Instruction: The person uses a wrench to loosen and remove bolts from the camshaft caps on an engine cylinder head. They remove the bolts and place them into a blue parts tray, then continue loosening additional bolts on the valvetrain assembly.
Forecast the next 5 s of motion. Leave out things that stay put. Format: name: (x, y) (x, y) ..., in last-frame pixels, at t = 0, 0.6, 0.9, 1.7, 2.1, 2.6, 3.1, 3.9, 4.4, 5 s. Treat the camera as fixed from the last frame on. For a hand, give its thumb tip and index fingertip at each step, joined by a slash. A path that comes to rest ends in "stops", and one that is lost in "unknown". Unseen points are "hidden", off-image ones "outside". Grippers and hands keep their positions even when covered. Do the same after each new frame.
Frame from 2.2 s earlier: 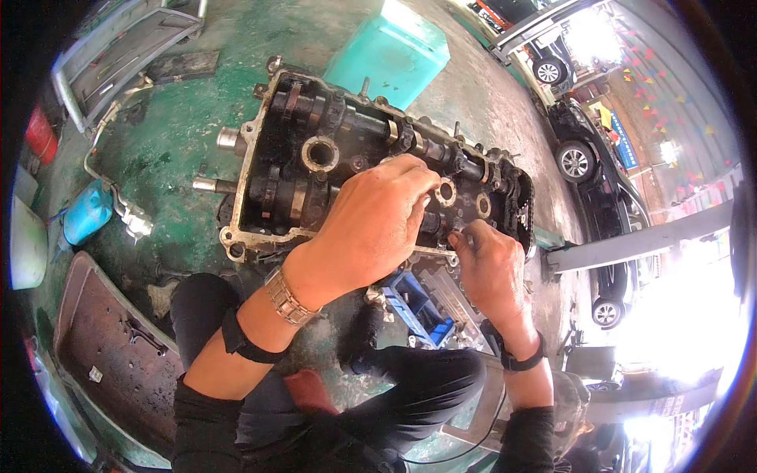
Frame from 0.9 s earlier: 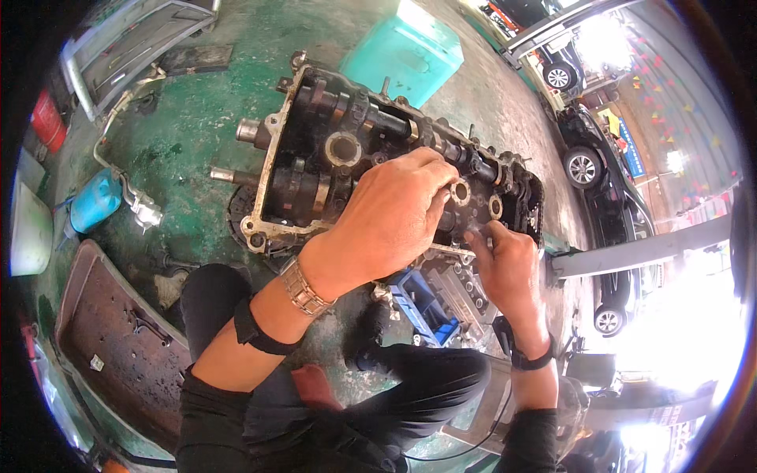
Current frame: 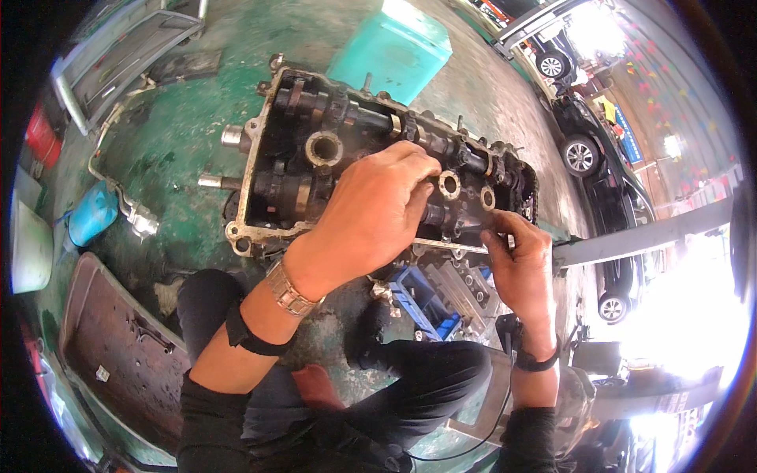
small metal socket: hidden (509, 265) (493, 267) (479, 277) (481, 277) (487, 278) (540, 346) hidden hidden hidden
short dark tool bit: hidden (474, 243) (455, 241) (446, 251) (450, 251) (458, 252) (532, 323) (376, 363) (383, 361) (386, 354)
long dark bolt: hidden hidden (415, 240) (416, 242) (420, 241) (440, 243) hidden hidden hidden hidden
left hand: (427, 185)/(431, 171) (432, 228)/(446, 204) (435, 247)/(446, 228) (432, 250)/(441, 236) (433, 245)/(444, 234) (432, 237)/(437, 229) (386, 174)/(385, 170) (358, 131)/(347, 112) (362, 131)/(347, 110) (361, 126)/(342, 107)
right hand: (489, 236)/(489, 220) (475, 253)/(479, 235) (458, 255)/(463, 237) (440, 264)/(447, 244) (446, 264)/(450, 242) (461, 257)/(455, 242) (527, 328)/(524, 321) (372, 368)/(373, 371) (383, 364)/(382, 368) (386, 357)/(383, 361)

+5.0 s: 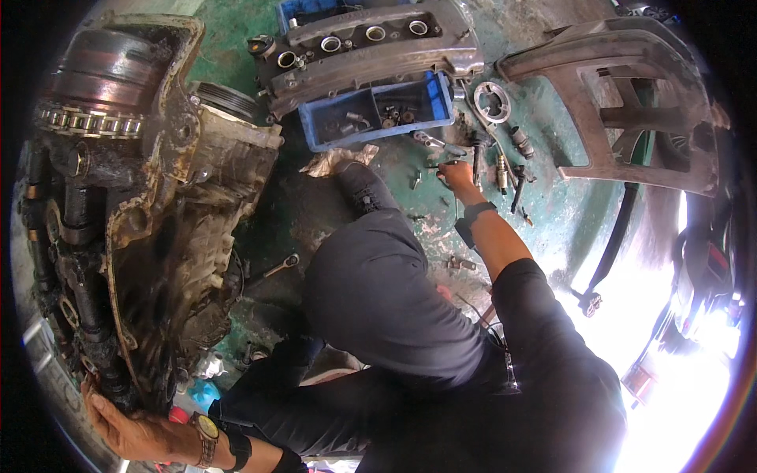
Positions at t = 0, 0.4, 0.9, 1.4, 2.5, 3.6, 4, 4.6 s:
long silver wrench: (486, 127) (486, 127) (486, 127) (486, 127) (486, 127) (471, 146) (311, 347) (98, 313)
left hand: (91, 395)/(86, 380) (91, 394)/(86, 381) (90, 392)/(85, 378) (89, 391)/(84, 380) (89, 391)/(84, 384) (115, 361)/(108, 362) (118, 356)/(109, 355) (124, 354)/(111, 353)
right hand: (436, 167)/(440, 173) (436, 163)/(443, 164) (412, 187)/(417, 177) (425, 207)/(428, 201) (447, 194)/(450, 187) (456, 118)/(462, 119) unknown

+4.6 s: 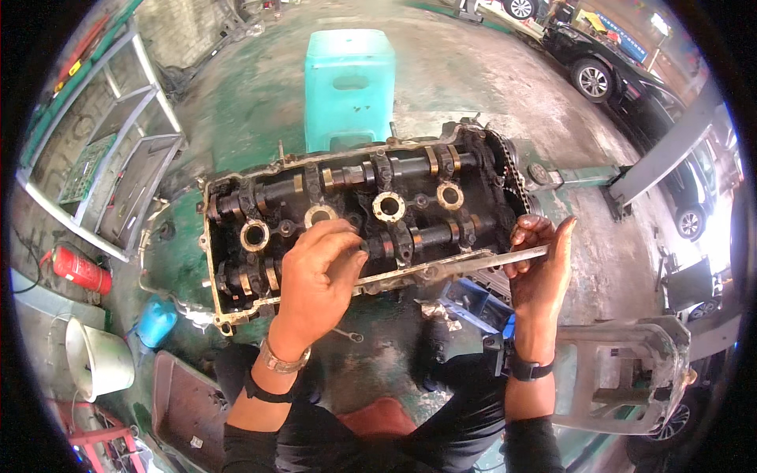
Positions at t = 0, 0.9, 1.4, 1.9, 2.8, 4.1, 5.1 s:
long silver wrench: (487, 261) (457, 249) (457, 263) (454, 264) (455, 250) (478, 212) (439, 189)
left hand: (361, 256)/(356, 243) (391, 251)/(389, 223) (395, 254)/(391, 229) (398, 254)/(393, 230) (399, 250)/(394, 228) (413, 252)/(412, 227) (418, 250)/(416, 241)
right hand: (575, 219)/(526, 225) (530, 240)/(494, 242) (510, 264)/(491, 263) (510, 269)/(484, 266) (518, 239)/(494, 249) (506, 185)/(503, 182) (388, 132)/(400, 118)

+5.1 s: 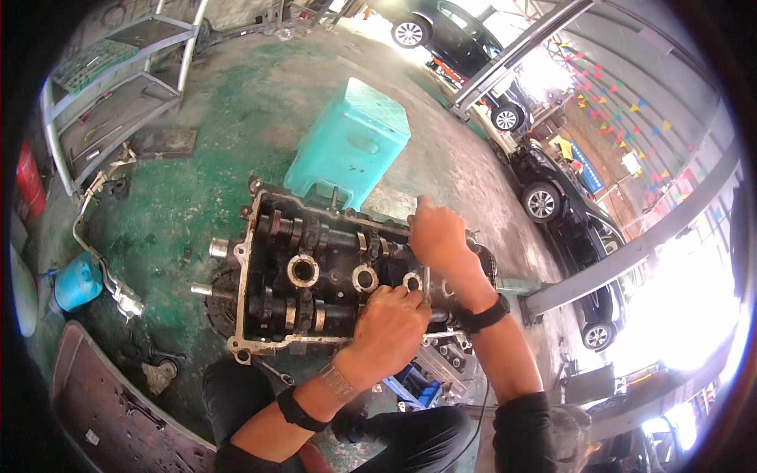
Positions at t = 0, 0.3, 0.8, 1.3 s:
long silver wrench: (426, 274) (405, 282) hidden hidden
left hand: (420, 321)/(417, 313) (415, 320)/(417, 314) (423, 316)/(427, 306) (344, 255)/(343, 249)
right hand: (411, 218)/(424, 210) (394, 227)/(392, 209) (383, 228)/(380, 210) (365, 244)/(362, 223)

